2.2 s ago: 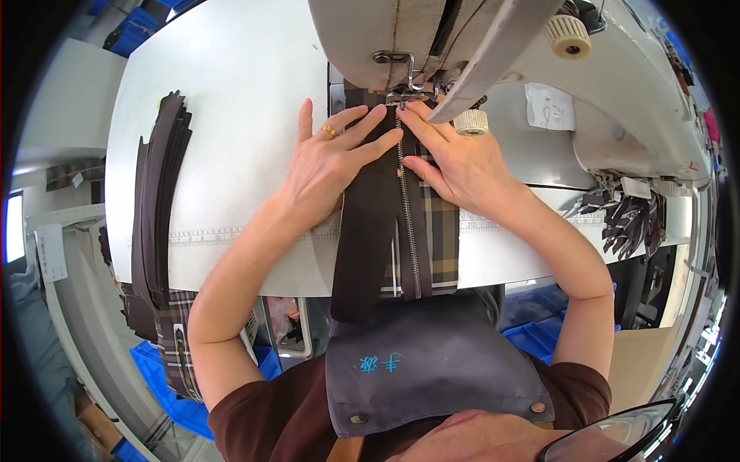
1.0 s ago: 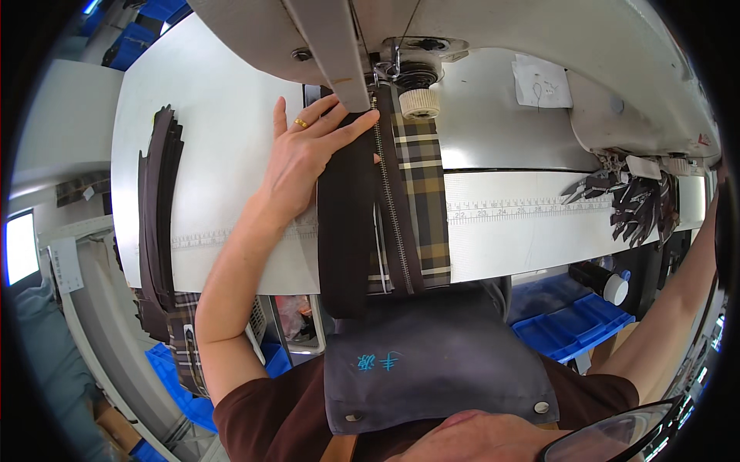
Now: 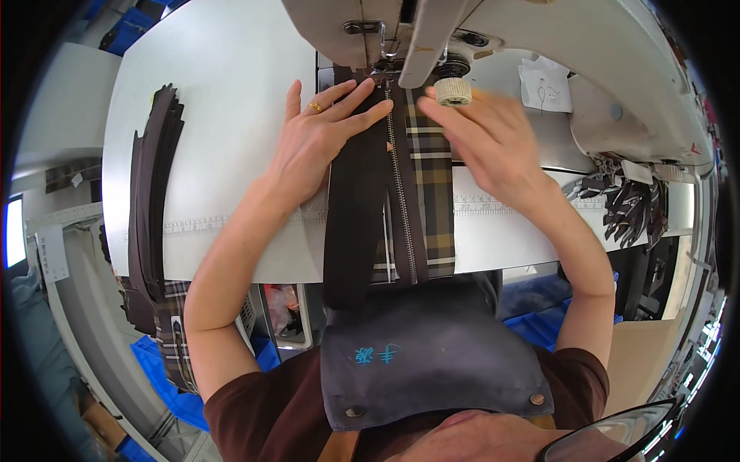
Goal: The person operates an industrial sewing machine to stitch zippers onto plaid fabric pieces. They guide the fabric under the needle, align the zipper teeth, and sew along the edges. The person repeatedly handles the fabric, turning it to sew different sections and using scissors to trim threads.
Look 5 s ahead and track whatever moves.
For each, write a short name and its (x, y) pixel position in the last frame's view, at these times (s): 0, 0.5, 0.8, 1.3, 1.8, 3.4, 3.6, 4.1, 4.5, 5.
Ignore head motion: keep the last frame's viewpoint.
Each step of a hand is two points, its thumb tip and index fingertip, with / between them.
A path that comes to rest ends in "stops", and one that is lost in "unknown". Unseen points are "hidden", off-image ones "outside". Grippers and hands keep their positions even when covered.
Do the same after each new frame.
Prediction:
plaid fabric panel with zipper: (416, 187) (419, 187) (417, 188) (420, 185) (421, 196) (423, 191) (423, 193) (424, 200) stops
dark brown fabric strip: (355, 199) (359, 199) (357, 198) (359, 197) (361, 199) (367, 205) stops
left hand: (363, 143)/(382, 103) (337, 138)/(387, 103) (361, 143)/(382, 105) (351, 138)/(386, 107) (353, 133)/(385, 103) (372, 269)/(387, 246) (373, 270)/(386, 245) (360, 272)/(383, 248) (363, 273)/(384, 249) (366, 271)/(384, 247)
right hand: (464, 131)/(434, 98) (438, 103)/(432, 81) (448, 84)/(457, 81) (458, 84)/(460, 80) (428, 115)/(403, 100) (408, 285)/(398, 268) (408, 285)/(400, 269) (425, 290)/(415, 283) (425, 295)/(412, 286) (412, 300)/(403, 289)

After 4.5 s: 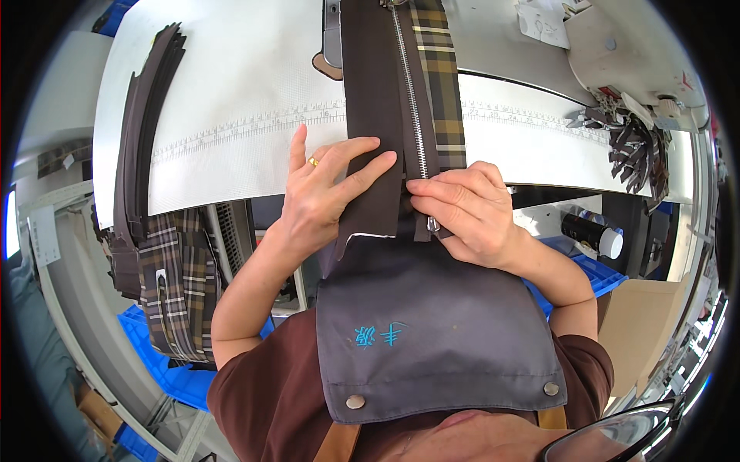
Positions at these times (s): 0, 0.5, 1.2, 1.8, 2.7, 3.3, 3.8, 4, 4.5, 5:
plaid fabric panel with zipper: (430, 110) (429, 110) (424, 93) (423, 85) (410, 73) (399, 104) (397, 95) (397, 97) (397, 95) (396, 84)
dark brown fabric strip: (373, 115) (375, 116) (373, 109) (374, 97) (369, 62) (360, 10) (360, 9) (362, 9) (361, 7) hidden
left hand: (365, 189)/(390, 156) (368, 189)/(388, 159) (371, 68)/(373, 41) (374, 64)/(374, 36) (382, 65)/(381, 25) (378, 58)/(385, 24) (370, 55)/(385, 35) (366, 59)/(384, 40) (370, 56)/(386, 37) (372, 29)/(382, 18)
right hand: (434, 214)/(420, 197) (420, 221)/(410, 204) (429, 197)/(408, 174) (431, 192)/(406, 168) (417, 137)/(400, 100) (412, 75)/(395, 44) (422, 76)/(399, 53) (424, 77)/(400, 54) (425, 73)/(399, 52) (422, 50)/(398, 31)

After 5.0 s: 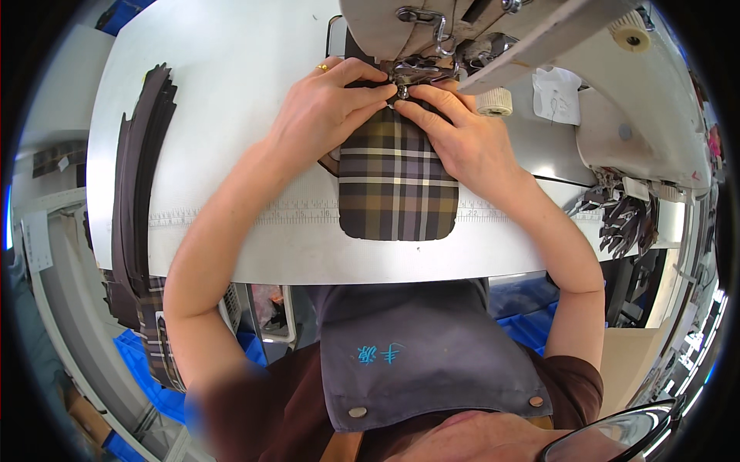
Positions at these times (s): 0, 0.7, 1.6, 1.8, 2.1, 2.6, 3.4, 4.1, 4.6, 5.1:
plaid fabric panel with zipper: (398, 167) (400, 167) (396, 165) (393, 168) (392, 169) (391, 169) (374, 140) (377, 138) (377, 139) (384, 137)
left hand: (377, 102)/(389, 89) (372, 100)/(393, 90) (369, 104)/(387, 92) (373, 105)/(385, 91) (381, 97)/(386, 86) (383, 95)/(385, 86) (380, 87)/(382, 80) (380, 83)/(378, 80) (381, 87)/(380, 86) (363, 117)/(386, 94)
right hand: (428, 127)/(405, 106) (429, 80)/(417, 91) (422, 99)/(423, 83) (402, 107)/(404, 98) (397, 104)/(405, 97) (398, 100)/(404, 92) (384, 178)/(377, 157) (405, 193)/(392, 175) (403, 192)/(392, 175) (423, 127)/(403, 101)

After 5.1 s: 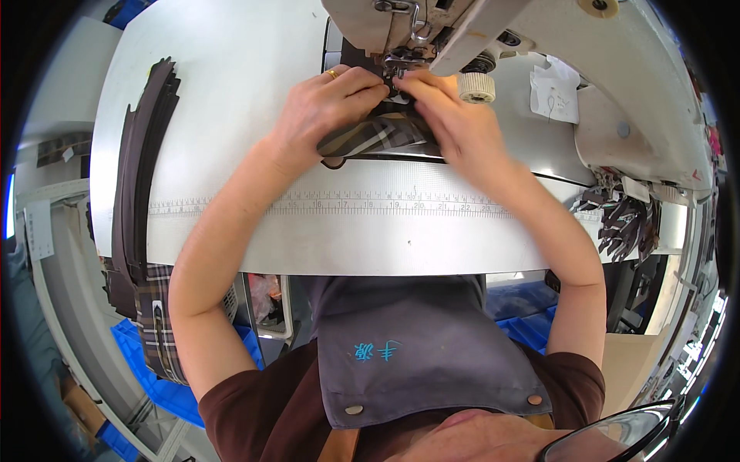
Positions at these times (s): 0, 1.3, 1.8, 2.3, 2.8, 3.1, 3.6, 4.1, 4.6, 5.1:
plaid fabric panel with zipper: (379, 132) (372, 130) (373, 123) (372, 124) (375, 138) (373, 106) (275, 67) (341, 174) (388, 166) (387, 172)
dark brown fabric strip: hidden hidden hidden hidden hidden hidden (220, 98) (363, 210) (429, 197) (428, 225)
left hand: (359, 112)/(382, 89) (348, 101)/(380, 83) (350, 98)/(383, 80) (351, 103)/(379, 84) (332, 17)/(340, 7) (327, 3)/outside (148, 108)/(156, 79) (328, 302)/(344, 249) (410, 280)/(420, 215) (382, 242)/(386, 198)
right hand: (418, 122)/(398, 96) (432, 111)/(404, 90) (432, 104)/(403, 85) (428, 107)/(403, 88) (412, 173)/(415, 148) (411, 163)/(406, 126) (421, 122)/(433, 84) (442, 64)/(448, 58) (406, 136)/(405, 96) (405, 172)/(400, 165)

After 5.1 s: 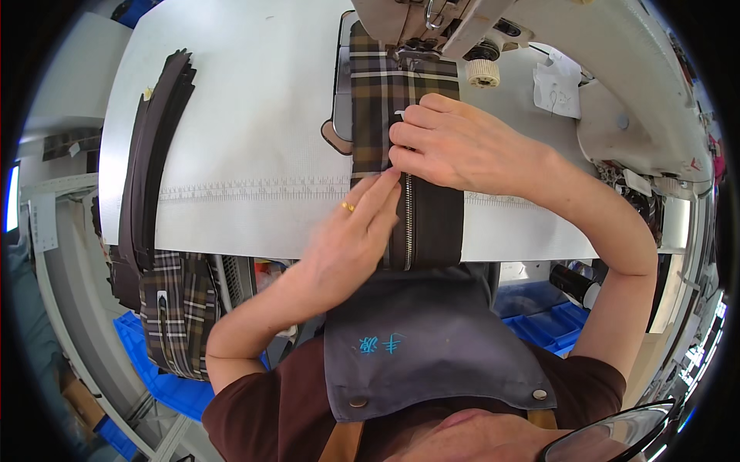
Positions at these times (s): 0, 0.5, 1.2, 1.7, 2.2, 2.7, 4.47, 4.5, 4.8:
dark brown fabric strip: (438, 214) (440, 207) (439, 181) (438, 180) (438, 181) (439, 181) (436, 190) (436, 189) (433, 195)
left hand: (393, 231)/(397, 186) (373, 119)/(377, 99) (374, 84)/(372, 69) (385, 113)/(385, 95) (383, 109)/(396, 87) (385, 112)/(390, 88) (376, 116)/(386, 100) (376, 115)/(386, 99) (382, 107)/(391, 95)
right hand: (416, 161)/(411, 154) (430, 165)/(426, 158) (429, 125)/(418, 108) (428, 116)/(418, 101) (429, 111)/(419, 95) (429, 119)/(419, 99) (409, 135)/(405, 105) stops

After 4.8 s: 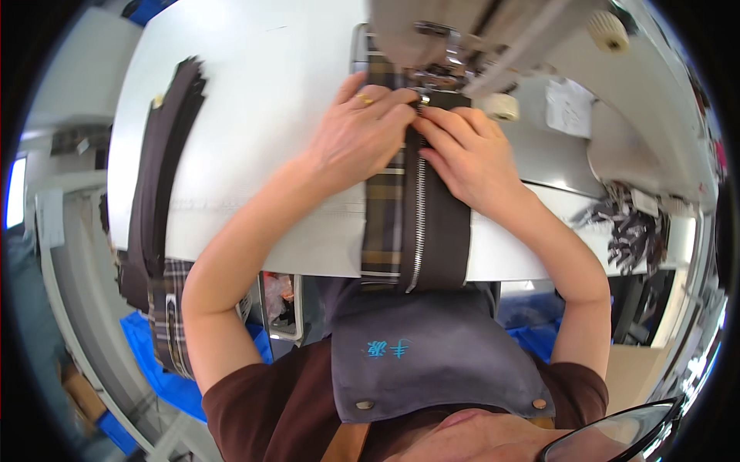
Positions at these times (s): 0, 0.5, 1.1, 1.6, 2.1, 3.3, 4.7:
plaid fabric panel with zipper: (410, 185) (415, 161) (413, 164) (409, 182) (409, 189) (426, 194) (422, 193)
dark brown fabric strip: hidden hidden (156, 135) (260, 223) (307, 235) (390, 204) (379, 192)
stack of dark brown fabric strips: (158, 165) (151, 169) (185, 160) (173, 163) stops
left hand: (398, 123)/(408, 112) (169, 136)/(162, 131) (153, 136)/(147, 146) (248, 230)/(254, 203) (287, 272)/(308, 224) (374, 142)/(408, 119) (377, 146)/(415, 113)
right hand: (426, 153)/(420, 121) (440, 144)/(429, 115) (441, 144)/(429, 115) (430, 145)/(423, 119) (426, 146)/(422, 120) (427, 150)/(425, 123) (428, 156)/(431, 131)

